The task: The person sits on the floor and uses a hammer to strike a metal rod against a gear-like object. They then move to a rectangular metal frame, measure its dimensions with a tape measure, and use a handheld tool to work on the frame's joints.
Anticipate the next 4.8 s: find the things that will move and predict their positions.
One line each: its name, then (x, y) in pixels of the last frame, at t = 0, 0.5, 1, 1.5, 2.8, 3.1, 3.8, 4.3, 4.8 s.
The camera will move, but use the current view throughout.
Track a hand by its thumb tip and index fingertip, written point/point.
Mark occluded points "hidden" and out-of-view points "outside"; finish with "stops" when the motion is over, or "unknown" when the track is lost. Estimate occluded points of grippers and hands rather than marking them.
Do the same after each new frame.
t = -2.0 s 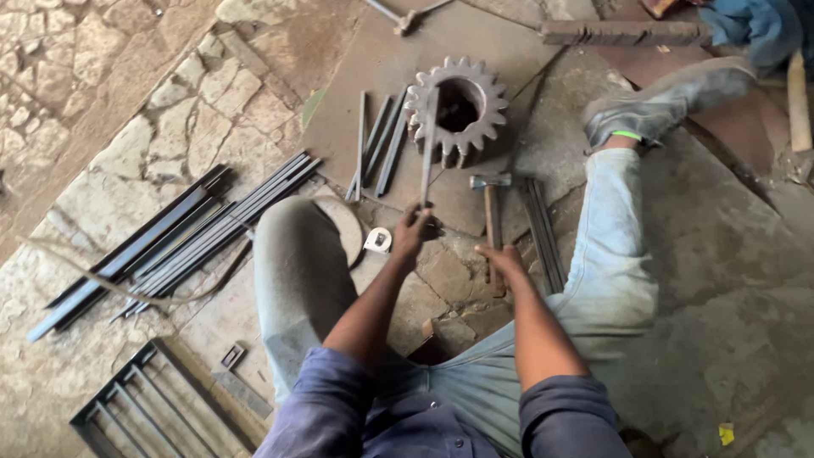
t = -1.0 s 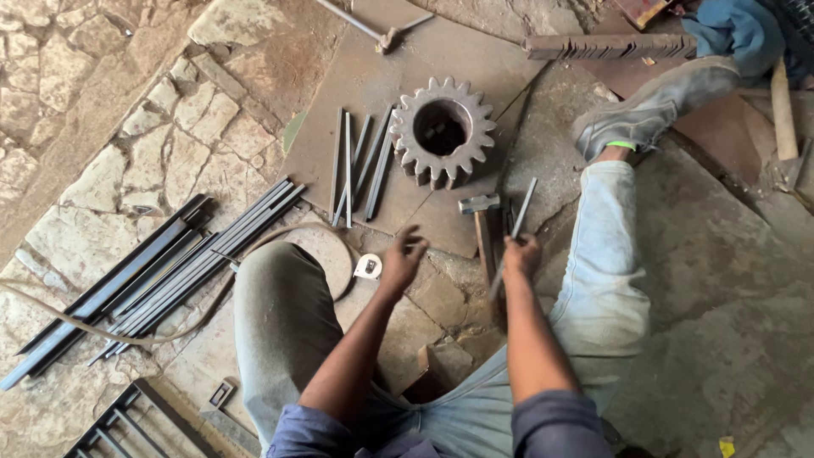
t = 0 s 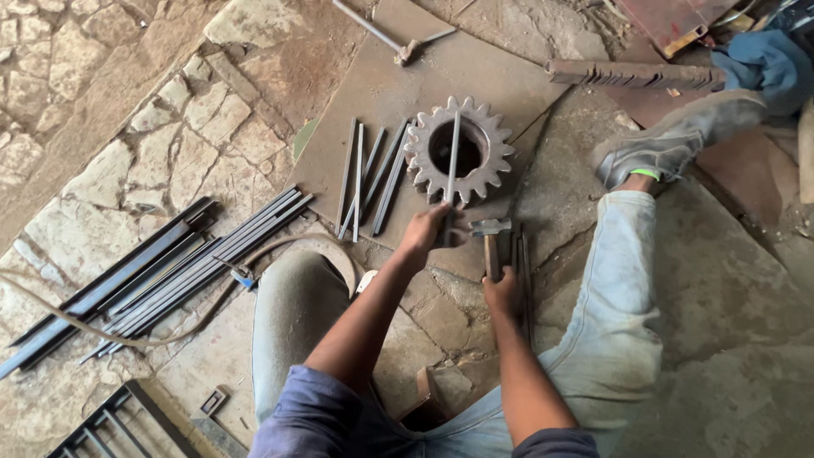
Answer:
hammer with wooden handle: (492, 258) (477, 266) (479, 264) (532, 221) (513, 226) (543, 212) (508, 214) (509, 217) (513, 220)
short square metal rod: (453, 168) (474, 142) (479, 140) (470, 153) (455, 223) (449, 235) (478, 191) (441, 181) (453, 172)
left hand: (442, 203)/(462, 216) (469, 161)/(493, 170) (475, 152)/(500, 178) (449, 206)/(455, 223) (429, 269)/(436, 286) (434, 281)/(435, 302) (478, 282)/(468, 249) (442, 224)/(448, 232) (441, 198)/(463, 209)
right hand: (482, 274)/(502, 262) (465, 266)/(467, 264) (472, 268)/(457, 278) (527, 265)/(503, 263) (512, 260)/(523, 262) (534, 263)/(534, 255) (511, 258)/(522, 256) stops

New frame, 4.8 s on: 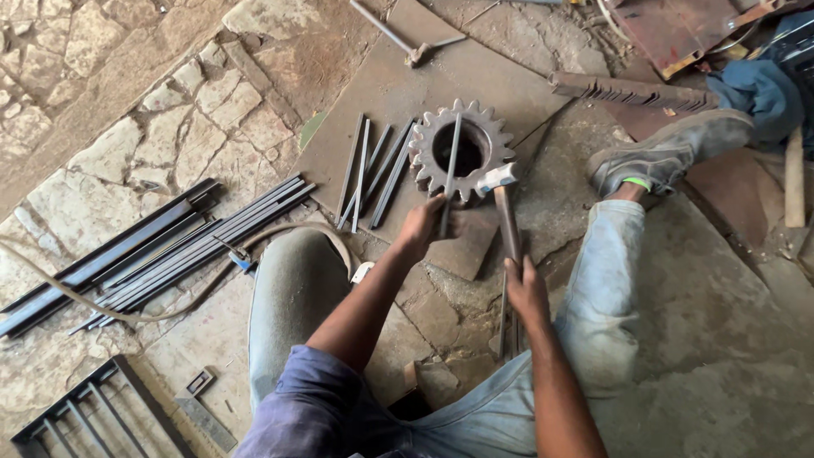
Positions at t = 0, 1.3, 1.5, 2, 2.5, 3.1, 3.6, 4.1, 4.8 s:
hammer with wooden handle: (506, 223) (498, 225) (497, 227) (498, 231) (518, 219) (521, 190) (461, 257) (435, 311) (434, 307)
short square metal rod: (452, 172) (472, 143) (474, 144) (478, 139) (466, 172) (469, 202) (436, 224) (364, 203) (390, 157)
left hand: (438, 196)/(459, 208) (459, 163)/(482, 166) (462, 157)/(485, 167) (470, 148)/(496, 167) (442, 210)/(447, 227) (439, 241)/(440, 259) (414, 259)/(416, 278) (380, 227)/(344, 218) (404, 253)/(380, 240)
right hand: (508, 261)/(518, 257) (502, 258)/(517, 258) (502, 260)/(514, 259) (500, 257)/(518, 250) (523, 257)/(513, 267) (523, 232)/(521, 232) (477, 275)/(468, 293) (442, 307)/(459, 293) (504, 295)/(519, 293)

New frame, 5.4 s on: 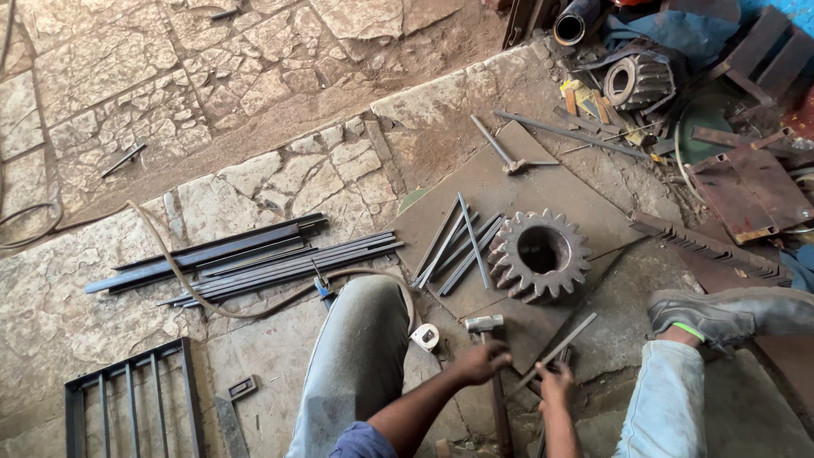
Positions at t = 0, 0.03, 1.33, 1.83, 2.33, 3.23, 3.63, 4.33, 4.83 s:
hammer with wooden handle: (496, 385) (496, 385) (498, 377) (497, 369) (515, 369) (610, 277) (601, 280) (623, 310) (593, 314)
short square metal rod: (555, 351) (554, 349) (562, 269) (597, 251) (574, 261) (550, 279) (543, 289) (527, 315) (526, 311)
left hand: (509, 359)/(504, 349) (511, 365)/(507, 356) (536, 298)/(556, 315) (593, 264)/(605, 280) (556, 291)/(564, 304) (522, 302)/(519, 314) (513, 316)/(509, 329) (496, 337)/(492, 344) (493, 335)/(494, 354)
right hand: (537, 357)/(548, 354) (533, 353)/(543, 349) (495, 379)/(510, 375) (487, 390)/(501, 373) (494, 372)/(497, 376) (596, 298)/(601, 301) (594, 303)/(606, 303) (607, 321)/(606, 320) (582, 334)/(591, 332)

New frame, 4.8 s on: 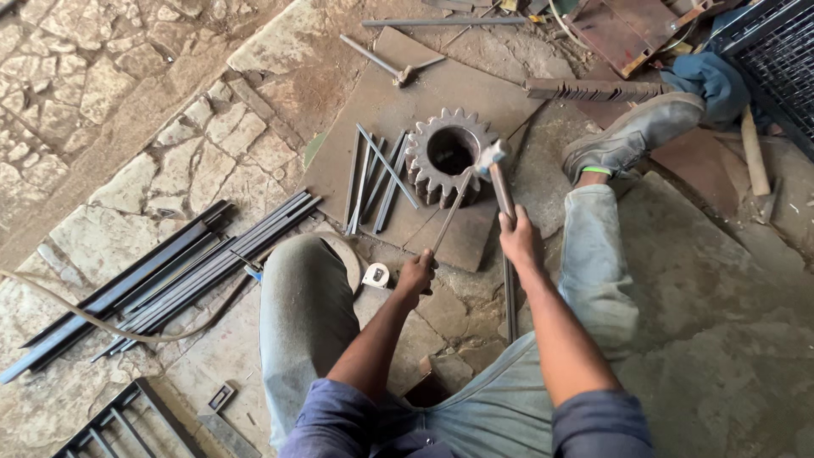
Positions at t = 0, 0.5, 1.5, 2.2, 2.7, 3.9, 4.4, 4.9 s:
hammer with wooden handle: (501, 191) (504, 206) (503, 132) (498, 201) (504, 216) (512, 140) (507, 189) (503, 205)
short square metal rod: (452, 214) (493, 132) (460, 170) (484, 142) (490, 135) (464, 172) (467, 175) (490, 147)
left hand: (430, 248)/(437, 264) (460, 172)/(445, 162) (442, 214)/(444, 230) (479, 157)/(498, 157) (492, 140)/(507, 162) (452, 216)/(454, 232) (457, 213)/(467, 235) (485, 163)/(505, 166)
right hand: (503, 214)/(511, 208) (504, 231)/(511, 227) (505, 160)/(514, 157) (489, 232)/(496, 239) (491, 230)/(497, 250) (515, 182)/(508, 196) (511, 219)/(518, 233) (505, 228)/(508, 242)

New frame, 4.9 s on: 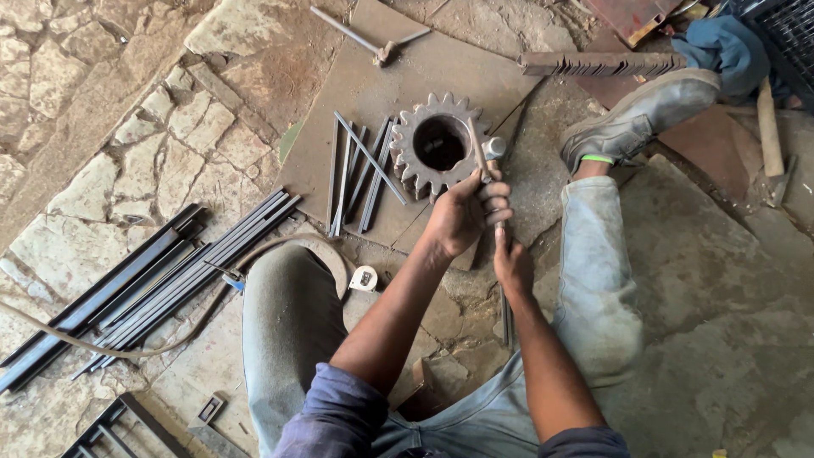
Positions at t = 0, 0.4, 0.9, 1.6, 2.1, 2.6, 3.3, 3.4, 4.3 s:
hammer with wooden handle: (497, 204) (499, 206) (499, 207) (519, 185) (538, 131) (485, 200) (466, 261) stops
short square metal rod: (480, 150) (485, 143) (482, 145) (466, 142) (466, 163) (449, 199) (354, 178) stops
short square metal rod: hidden hidden hidden hidden hidden hidden (507, 273) (506, 270) (505, 230)
left hand: (474, 170)/(497, 174) (485, 160)/(506, 172) (480, 162)/(501, 167) (458, 197)/(464, 213) (452, 217)/(456, 233) (437, 249)/(445, 258) (372, 256)/(352, 233) (375, 263)/(360, 241) (451, 276)/(445, 263)
right hand: (499, 230)/(502, 241) (500, 227)/(498, 243) (500, 228)/(497, 254) (518, 223)/(516, 227) (527, 185)/(517, 189) (483, 238)/(490, 249) (483, 278)/(489, 274) (504, 281)/(516, 273) (489, 241)/(497, 234)

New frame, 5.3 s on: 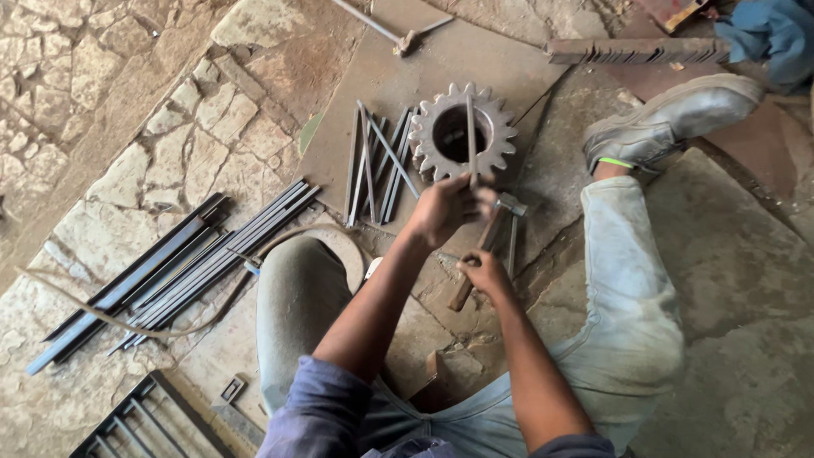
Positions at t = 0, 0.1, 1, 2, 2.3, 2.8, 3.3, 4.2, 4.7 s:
hammer with wooden handle: (486, 246) (488, 242) (495, 244) (534, 163) (544, 106) (527, 135) (539, 185) (503, 124) (515, 189)
short square metal rod: (472, 142) (477, 135) (473, 140) (474, 154) (468, 166) (468, 167) (505, 104) (462, 151) (477, 134)
left hand: (461, 174)/(491, 180) (469, 158)/(495, 163) (464, 194)/(475, 201) (451, 208)/(454, 228) (447, 220)/(453, 237) (447, 218)/(449, 234) (470, 178)/(462, 167) (445, 198)/(455, 211) (471, 155)/(499, 162)
right hand: (459, 267)/(464, 264) (462, 257)/(466, 249) (500, 241)/(484, 253) (535, 201)/(538, 191) (545, 157)/(539, 157) (527, 170)/(539, 167) (537, 220)/(539, 218) (509, 159)/(526, 146) (514, 229)/(529, 225)

